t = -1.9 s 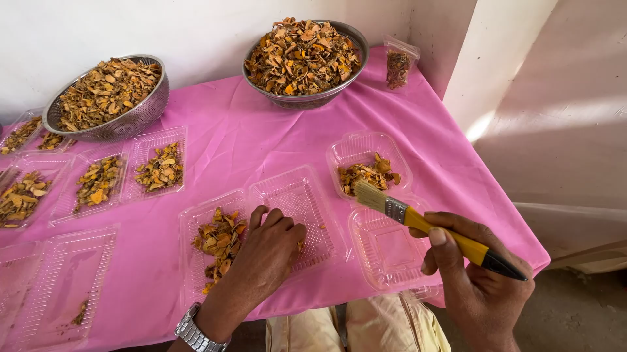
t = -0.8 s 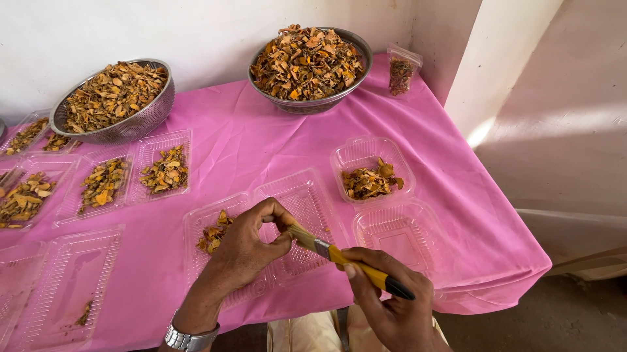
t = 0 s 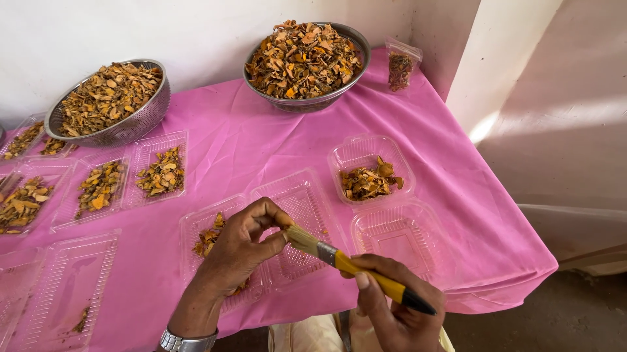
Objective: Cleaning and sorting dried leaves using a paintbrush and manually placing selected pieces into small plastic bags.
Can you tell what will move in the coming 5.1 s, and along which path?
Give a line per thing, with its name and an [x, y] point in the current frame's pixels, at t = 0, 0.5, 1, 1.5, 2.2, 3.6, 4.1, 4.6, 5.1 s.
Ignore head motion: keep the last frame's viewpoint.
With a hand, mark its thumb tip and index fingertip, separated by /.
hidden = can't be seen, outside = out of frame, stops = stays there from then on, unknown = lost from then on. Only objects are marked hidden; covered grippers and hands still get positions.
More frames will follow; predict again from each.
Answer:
yellow-handled paintbrush: [357, 269] [425, 238] [485, 250] [469, 255] [452, 258] [454, 263] stops
dried leaf piece: [286, 231] [318, 200] [350, 179] hidden hidden hidden hidden hidden hidden
left hand: [288, 240]/[288, 230] [321, 205]/[317, 199] [340, 178]/[348, 182] [353, 183]/[348, 189] [269, 261]/[275, 245] [276, 246]/[281, 242] [276, 246]/[285, 238] [288, 237]/[293, 234] [288, 252]/[296, 250]
right hand: [360, 279]/[354, 261] [432, 246]/[425, 231] [500, 253]/[485, 241] [480, 255]/[469, 243] [459, 259]/[448, 246] [460, 264]/[449, 249] stops

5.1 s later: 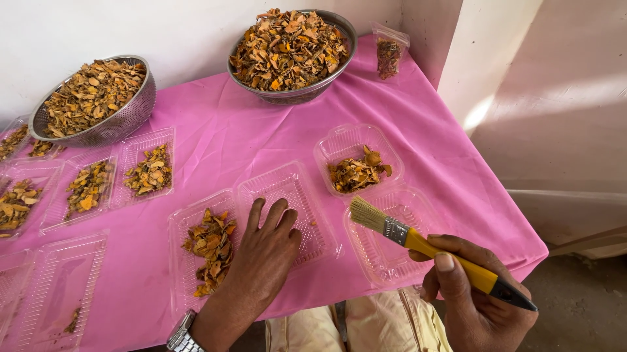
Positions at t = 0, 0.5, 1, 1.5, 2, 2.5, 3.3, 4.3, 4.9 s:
yellow-handled paintbrush: [439, 253] [429, 255] [447, 247] [379, 254] [480, 232] [450, 252] [484, 207] [466, 224] [469, 241]
square clear clamshell box with leaves: [370, 193] [370, 193] [370, 193] [370, 193] [370, 193] [370, 193] [389, 181] [382, 187] [363, 195]
dried leaf piece: hidden hidden [325, 194] [304, 214] hidden hidden hidden hidden hidden
left hand: [278, 247]/[286, 245] [282, 249]/[286, 236] [320, 202]/[322, 201] [303, 219]/[306, 212] [338, 169]/[343, 163] [334, 213]/[340, 206] [346, 210]/[356, 199] [336, 190]/[346, 189] [253, 253]/[268, 251]
right hand: [444, 255]/[433, 240] [433, 255]/[423, 242] [455, 247]/[444, 232] [383, 259]/[377, 243] [487, 234]/[480, 224] [451, 263]/[452, 244] [486, 208]/[485, 200] [465, 230]/[469, 217] [474, 249]/[477, 233]

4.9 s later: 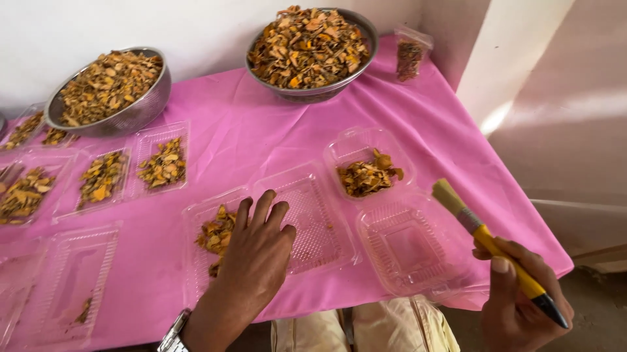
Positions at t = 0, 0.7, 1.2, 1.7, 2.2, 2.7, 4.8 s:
yellow-handled paintbrush: [496, 250] [498, 249] [398, 278] [404, 272] [488, 263] [438, 260] [277, 235]
dried leaf piece: hidden hidden [306, 230] [329, 218] hidden hidden hidden
left hand: [267, 251]/[282, 250] [283, 261]/[282, 248] [306, 232]/[308, 231] [324, 221]/[327, 220] [356, 176]/[353, 172] [257, 247]/[259, 241] outside
right hand: [501, 258]/[504, 242] [501, 256]/[504, 241] [399, 288]/[391, 270] [396, 280]/[399, 260] [486, 265]/[485, 252] [438, 262]/[445, 248] [445, 238]/[435, 223]

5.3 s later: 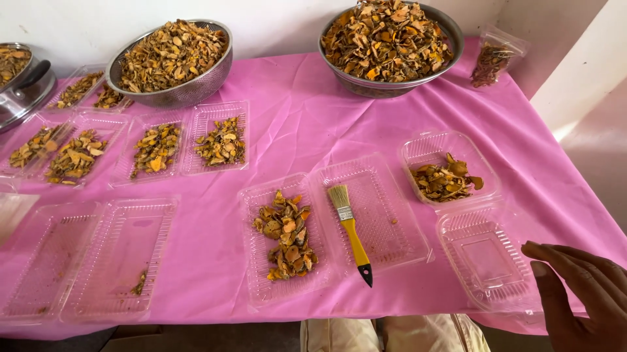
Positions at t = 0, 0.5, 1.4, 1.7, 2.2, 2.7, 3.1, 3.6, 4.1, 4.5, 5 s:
small clear plastic bag: hidden hidden [370, 222] [360, 229] [396, 253] [394, 258] [399, 258] [406, 314] hidden hidden hidden
right hand: [538, 261]/[529, 247] [522, 261]/[513, 243] [397, 271]/[393, 266] [422, 275]/[409, 261] [451, 281]/[430, 281] [456, 291]/[434, 275] [440, 292]/[421, 280] [487, 333]/[453, 275] outside/[433, 333] outside/[421, 335] outside

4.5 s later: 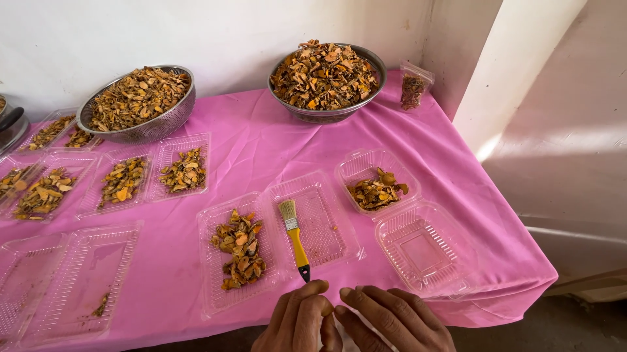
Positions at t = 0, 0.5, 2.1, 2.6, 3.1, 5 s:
small clear plastic bag: hidden hidden hidden hidden outside [234, 306]
rectangular clear clamshell tray with leaves: [272, 235] [272, 235] [272, 235] [272, 235] [272, 235] [223, 241]
left hand: [316, 314]/[327, 317] [350, 342]/[356, 350] [363, 337]/[374, 348] unknown
right hand: [347, 325]/[339, 309] outside unknown

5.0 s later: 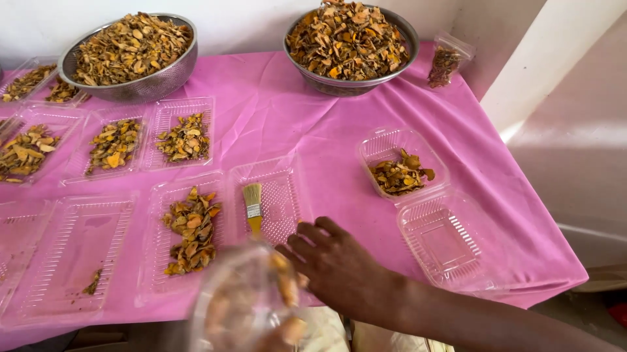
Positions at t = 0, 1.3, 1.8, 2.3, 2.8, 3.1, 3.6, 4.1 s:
small clear plastic bag: [245, 298] [398, 114] [356, 115] [328, 163] [358, 162] [355, 117] [374, 128] [361, 133]
rectangular clear clamshell tray with leaves: [229, 223] [231, 221] [231, 221] [238, 220] [285, 208] stops
pinch of dried leaves: hidden hidden hidden hidden [393, 168] [403, 152] [401, 147] [419, 110]
left hand: [294, 316]/[280, 248] [420, 126]/[391, 91] [388, 127]/[352, 106] [354, 176]/[329, 170] [386, 165]/[365, 155] [373, 131]/[348, 100] [376, 143]/[361, 111] [379, 149]/[363, 111]
right hand: [312, 281]/[300, 260] [386, 177]/[392, 169] [397, 174]/[388, 161] [394, 176]/[385, 162] [396, 174]/[388, 163] [395, 164]/[388, 153] [389, 163]/[396, 155] [409, 123]/[402, 109]

